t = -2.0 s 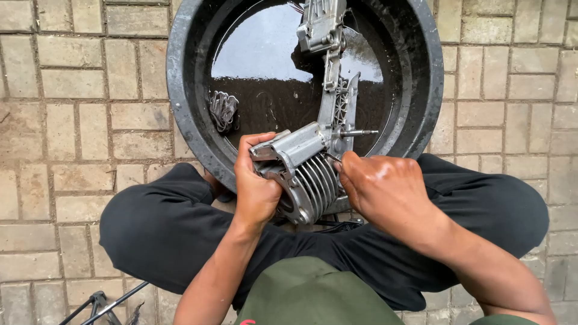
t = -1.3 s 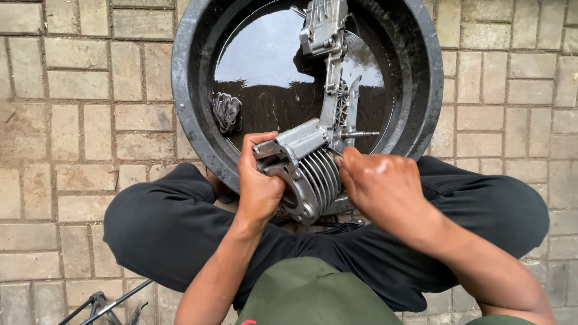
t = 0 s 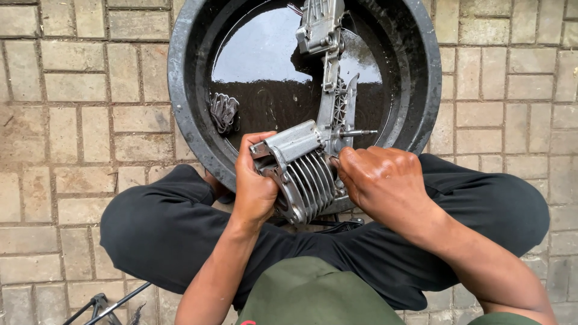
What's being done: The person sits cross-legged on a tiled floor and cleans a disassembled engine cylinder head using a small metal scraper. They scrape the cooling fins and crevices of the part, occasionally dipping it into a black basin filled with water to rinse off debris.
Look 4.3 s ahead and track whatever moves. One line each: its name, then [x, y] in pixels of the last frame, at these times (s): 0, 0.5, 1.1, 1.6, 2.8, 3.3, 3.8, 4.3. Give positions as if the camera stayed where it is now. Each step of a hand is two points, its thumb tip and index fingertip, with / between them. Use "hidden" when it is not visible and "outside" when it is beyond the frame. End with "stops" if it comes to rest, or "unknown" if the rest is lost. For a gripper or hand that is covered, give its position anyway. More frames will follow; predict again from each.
finned metal engine cylinder: [295, 172] [296, 172] [296, 172] [296, 172] [226, 154] [193, 165] [199, 160] [240, 158]
small flat metal scraper: [331, 156] [330, 159] [330, 158] [330, 156] [318, 135] [286, 140] [262, 145] [308, 125]
left hand: [296, 167]/[270, 135] [300, 167]/[275, 137] [295, 168]/[272, 136] [295, 168]/[271, 133] [231, 142]/[196, 135] [182, 155]/[164, 159] [198, 151]/[169, 157] [237, 145]/[213, 142]
right hand: [338, 158]/[355, 175] [338, 159]/[354, 175] [338, 161]/[357, 176] [334, 163]/[353, 176] [329, 145]/[317, 154] [266, 175]/[273, 169] [271, 156]/[265, 167] [321, 129]/[320, 139]

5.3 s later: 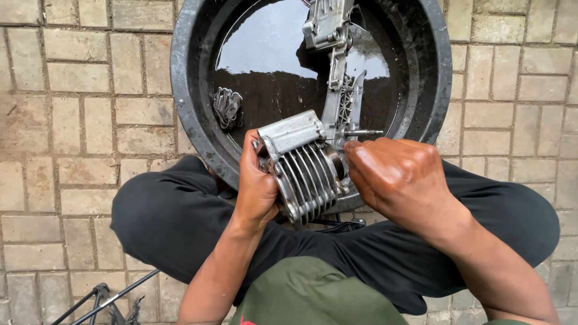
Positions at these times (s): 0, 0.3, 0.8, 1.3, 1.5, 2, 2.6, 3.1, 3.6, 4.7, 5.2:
finned metal engine cylinder: [301, 167] [298, 171] [300, 173] [295, 169] [293, 169] [290, 171] [285, 170] [298, 170] [303, 167] [281, 153] [282, 154]
small flat metal scraper: [338, 149] [337, 149] [336, 150] [335, 150] [331, 160] [334, 165] [330, 171] [317, 174] [320, 169] [321, 175] [323, 180]
left hand: [306, 161]/[277, 136] [308, 166]/[283, 137] [308, 169]/[283, 140] [305, 164]/[277, 137] [296, 169]/[275, 136] [294, 171]/[270, 139] [291, 164]/[263, 131] [310, 165]/[285, 137] [311, 160]/[286, 134] [284, 147]/[244, 129] [287, 149]/[247, 129]
right hand: [350, 157]/[354, 162] [355, 144]/[350, 152] [352, 145]/[350, 156] [352, 146]/[350, 151] [358, 150]/[347, 155] [355, 162]/[349, 158] [349, 175]/[339, 168] [337, 182]/[327, 166] [332, 178]/[350, 202] [336, 183]/[335, 182] [342, 181]/[348, 198]

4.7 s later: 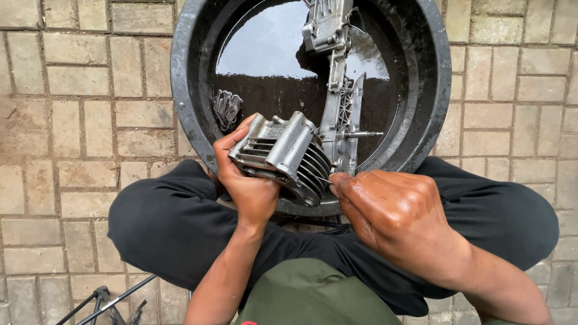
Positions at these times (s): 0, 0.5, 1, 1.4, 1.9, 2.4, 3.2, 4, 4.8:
small flat metal scraper: [324, 180] [326, 184] [329, 197] [331, 198] [332, 194] [336, 191] [330, 195] [347, 175] [331, 177]
left hand: [286, 151]/[246, 133] [289, 152]/[249, 133] [286, 153]/[252, 128] [292, 154]/[258, 129] [292, 156]/[259, 132] [295, 155]/[261, 131] [291, 154]/[257, 130] [292, 155]/[266, 131] [280, 156]/[249, 126]
right hand: [339, 187]/[338, 187] [345, 185]/[351, 202] [344, 209]/[343, 188] [346, 200]/[345, 199] [349, 199]/[350, 199] [352, 195]/[355, 204] [343, 202]/[360, 214] [364, 181]/[370, 186] [347, 189]/[348, 188]

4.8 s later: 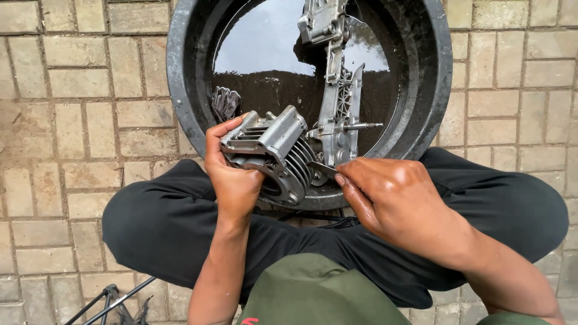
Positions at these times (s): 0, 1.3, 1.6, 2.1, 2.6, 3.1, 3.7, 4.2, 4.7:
finned metal engine cylinder: [270, 153] [282, 161] [285, 162] [284, 161] [284, 163] [276, 154] [294, 126] [286, 141] [299, 168]
small flat metal scraper: [325, 169] [326, 178] [328, 178] [329, 173] [328, 178] [351, 148] [379, 115] [347, 142] [342, 152]
left hand: [275, 149]/[242, 120] [280, 156]/[261, 122] [280, 158]/[265, 123] [281, 157]/[266, 125] [282, 159]/[266, 125] [273, 155]/[253, 121] [260, 131]/[224, 53] [258, 152]/[268, 78] [277, 159]/[280, 113]
right hand: [342, 180]/[343, 179] [357, 183]/[368, 199] [360, 183]/[369, 199] [358, 176]/[370, 195] [347, 183]/[367, 196] [366, 159]/[366, 155] [353, 156]/[354, 124] [320, 185]/[330, 165] [356, 161]/[358, 158]

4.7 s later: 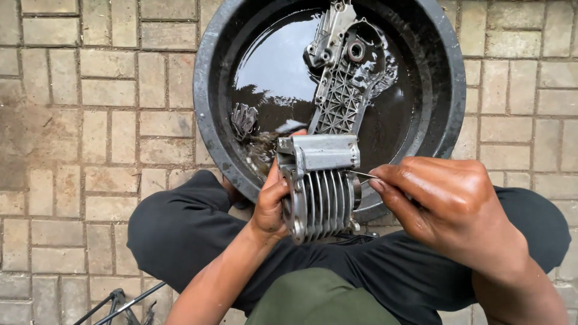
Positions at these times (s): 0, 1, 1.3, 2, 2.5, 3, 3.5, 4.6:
finned metal engine cylinder: [318, 186] [255, 147] [268, 145] [261, 151] [275, 158] [289, 165] [303, 169] [306, 172]
small flat metal scraper: [364, 175] [416, 113] [428, 114] [431, 131] [439, 129] [476, 126] [359, 171] [352, 168]
left hand: [299, 177]/[302, 133] [239, 157]/[264, 133] [253, 158]/[274, 148] [250, 172]/[271, 163] [261, 170]/[274, 158] [275, 167]/[275, 141] [289, 171]/[289, 151] [294, 172]/[290, 151]
right hand: [378, 184]/[379, 181] [423, 127]/[407, 120] [440, 121]/[443, 117] [451, 139]/[451, 134] [464, 136]/[468, 130] [502, 138]/[508, 132] [381, 178]/[382, 172] [374, 187]/[372, 179]

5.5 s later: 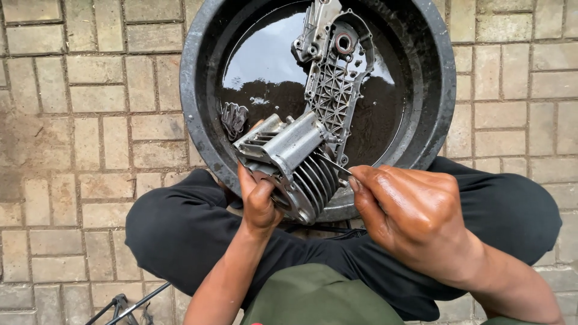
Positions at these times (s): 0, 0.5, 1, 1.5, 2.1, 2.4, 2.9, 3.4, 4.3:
small flat metal scraper: [335, 165] [335, 171] [335, 173] [337, 168] [336, 166] [334, 163] [334, 171] [343, 156] [332, 161]
left hand: [273, 176]/[260, 145] [273, 175]/[260, 144] [272, 174]/[251, 140] [277, 174]/[254, 131] [277, 172]/[254, 128] [278, 170]/[252, 128] [276, 174]/[258, 123] [273, 172]/[262, 144] [269, 178]/[256, 144]
right hand: [359, 182]/[354, 174] [353, 191]/[360, 195] [350, 192]/[347, 176] [353, 188]/[349, 170] [353, 182]/[349, 168] [353, 183]/[346, 171] [364, 189]/[355, 183] [362, 174]/[358, 158] [353, 180]/[344, 159]

